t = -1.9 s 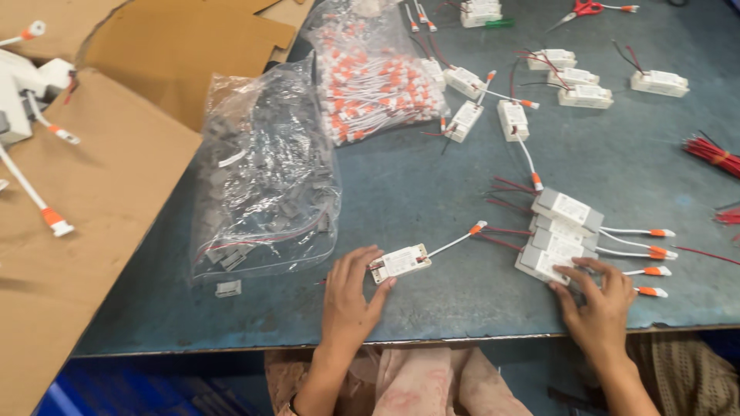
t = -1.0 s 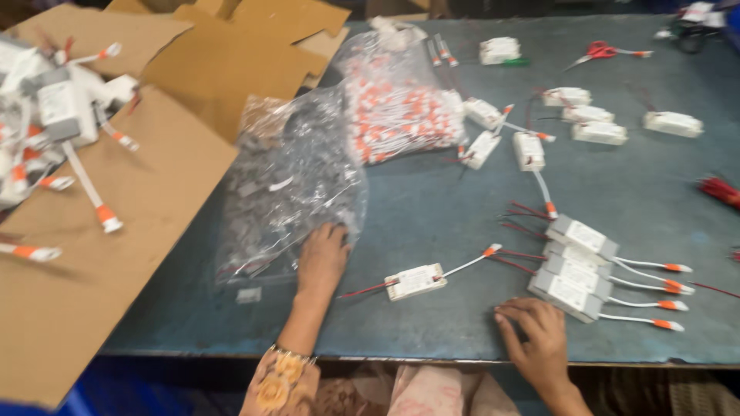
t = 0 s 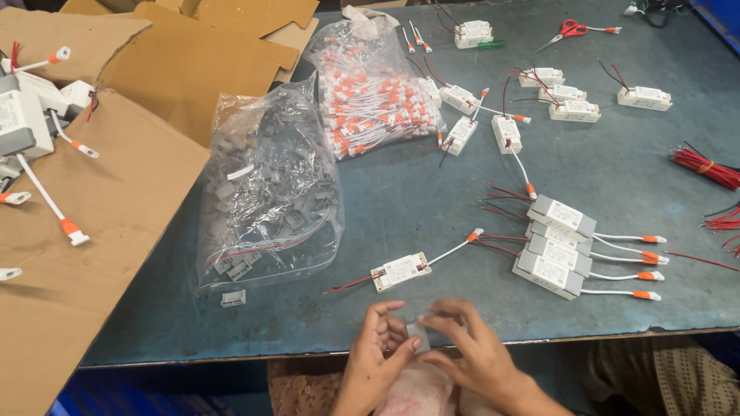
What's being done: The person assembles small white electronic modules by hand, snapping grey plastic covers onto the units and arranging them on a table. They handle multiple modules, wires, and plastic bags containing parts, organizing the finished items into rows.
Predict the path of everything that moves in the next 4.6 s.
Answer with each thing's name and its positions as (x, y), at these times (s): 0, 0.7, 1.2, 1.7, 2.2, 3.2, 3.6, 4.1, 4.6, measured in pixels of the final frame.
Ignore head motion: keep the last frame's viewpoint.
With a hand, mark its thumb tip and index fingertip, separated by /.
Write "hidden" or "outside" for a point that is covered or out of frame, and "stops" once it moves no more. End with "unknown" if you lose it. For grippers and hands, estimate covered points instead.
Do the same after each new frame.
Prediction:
white module with orange-tipped cable: (401, 272) (404, 269) (400, 302) (399, 301) (398, 305) (398, 311) (406, 317) (401, 310) (401, 310)
grey plastic cover: (417, 337) (464, 272) (424, 294) (424, 291) (421, 295) hidden hidden (425, 297) hidden
left hand: (419, 344)/(402, 306) (410, 289)/(394, 248) (402, 321)/(393, 287) (403, 319)/(392, 285) (404, 320)/(393, 285) (408, 325)/(396, 290) (414, 333)/(402, 297) (293, 250)/(281, 230) (369, 320)/(370, 308)
right hand: (423, 358)/(427, 323) (465, 292)/(459, 257) (433, 309)/(417, 278) (432, 304)/(413, 278) (430, 306)/(409, 282) (406, 243)/(418, 270) (421, 256)/(428, 286) (454, 295)/(463, 333) (407, 334)/(401, 311)

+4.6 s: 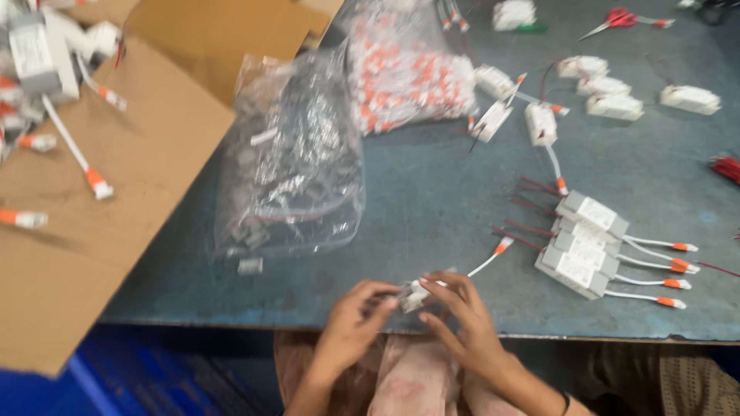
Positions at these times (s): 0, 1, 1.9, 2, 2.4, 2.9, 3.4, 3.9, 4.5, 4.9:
white module with orange-tipped cable: (425, 291) (434, 283) (435, 278) (437, 278) (443, 276) (451, 279) (452, 283) (449, 274) (453, 272) (567, 271)
grey plastic cover: hidden hidden hidden hidden hidden hidden hidden (470, 260) (467, 266) (595, 281)
grey plastic cover: (407, 296) (419, 293) (419, 287) (422, 286) (426, 284) (433, 287) (436, 290) (431, 283) hidden hidden
white module with grey ends: (593, 214) (593, 214) (593, 214) (593, 214) (593, 214) (593, 214) (593, 214) (593, 214) (593, 214) (603, 190)
left hand: (391, 297)/(392, 285) (414, 303)/(409, 288) (402, 294)/(401, 291) (402, 295)/(402, 291) (406, 295)/(400, 292) (414, 297)/(403, 293) (418, 297)/(407, 294) (412, 297)/(403, 293) (468, 292)/(467, 248) (561, 291)/(590, 261)
right hand: (429, 315)/(425, 292) (429, 309)/(421, 274) (437, 298)/(413, 272) (439, 299)/(415, 271) (482, 288)/(452, 276) (498, 222)/(495, 267) (495, 236)/(486, 270) (486, 256)/(487, 282) (585, 219)/(603, 191) (587, 220)/(594, 188)

